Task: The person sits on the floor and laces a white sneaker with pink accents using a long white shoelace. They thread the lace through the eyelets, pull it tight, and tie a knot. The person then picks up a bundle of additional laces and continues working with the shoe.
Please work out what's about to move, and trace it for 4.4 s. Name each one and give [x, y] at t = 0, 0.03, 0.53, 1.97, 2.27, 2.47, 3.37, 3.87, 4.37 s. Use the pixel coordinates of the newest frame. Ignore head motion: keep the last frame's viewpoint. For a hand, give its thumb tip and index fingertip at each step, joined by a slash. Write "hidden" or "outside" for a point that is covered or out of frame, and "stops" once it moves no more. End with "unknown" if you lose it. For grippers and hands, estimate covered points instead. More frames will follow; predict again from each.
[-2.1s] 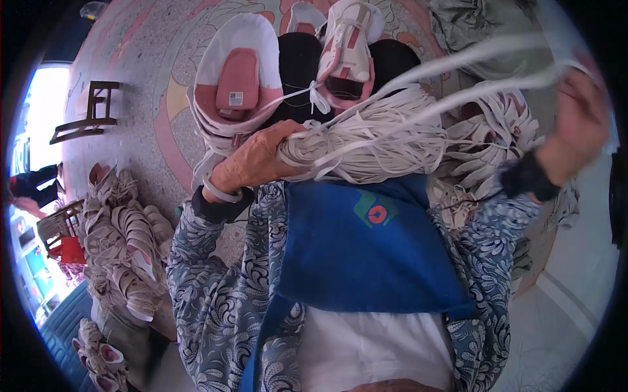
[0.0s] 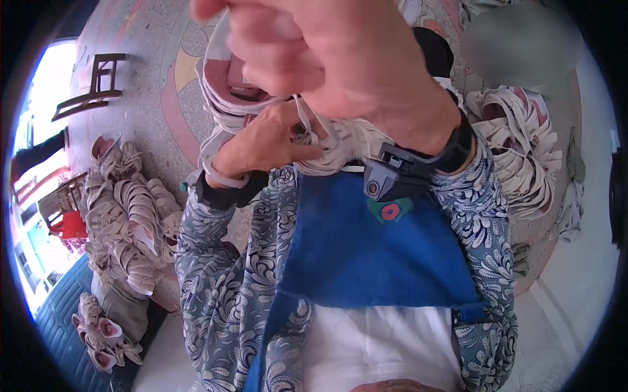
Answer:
long white shoelace: [302, 113] [299, 116] hidden [383, 66] [396, 33] [401, 20] [379, 41] [377, 25] [345, 20]
bundle of white shoelaces: [343, 145] [342, 146] [389, 132] [378, 137] [402, 134] [401, 144] stops
left hand: [313, 157]/[318, 133] [313, 155]/[317, 132] [321, 134]/[320, 100] [347, 137]/[347, 113] [336, 148]/[338, 134] [349, 116]/[349, 120] [219, 19]/[230, 4] [162, 30]/[168, 15] [118, 114]/[117, 103]
right hand: outside/[223, 24] outside/[241, 8] unknown

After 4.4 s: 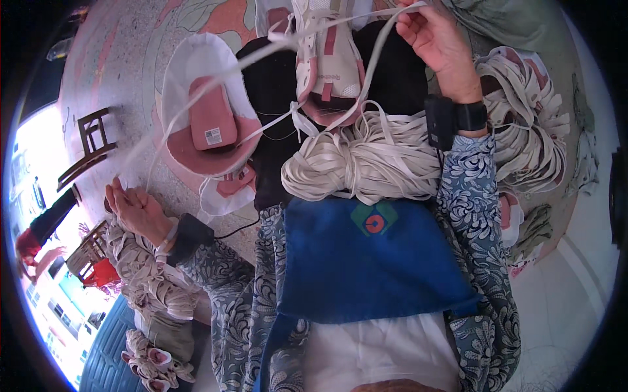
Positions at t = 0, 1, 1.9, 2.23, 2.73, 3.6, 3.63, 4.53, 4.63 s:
long white shoelace: [275, 49] [272, 64] [295, 60] [300, 39] [312, 43] [299, 37] [297, 29] [328, 12] [328, 10]
white and pink sneaker upper: [329, 61] [325, 63] [330, 47] [342, 43] [348, 43] [348, 51] [347, 51] [345, 46] [344, 45]
left hand: [117, 190]/[112, 181] [328, 113]/[323, 105] [305, 84]/[302, 54] [321, 95]/[341, 50] [342, 111]/[342, 60] [335, 97]/[339, 49] [337, 97]/[341, 49] [329, 27]/[315, 34] [329, 27]/[316, 33]
right hand: [422, 0]/[403, 0] [399, 78]/[392, 66] [347, 35]/[346, 27] [371, 62]/[370, 37] [365, 91]/[369, 76] [344, 6]/[348, 2] outside [359, 26]/[361, 22] [360, 26]/[361, 24]

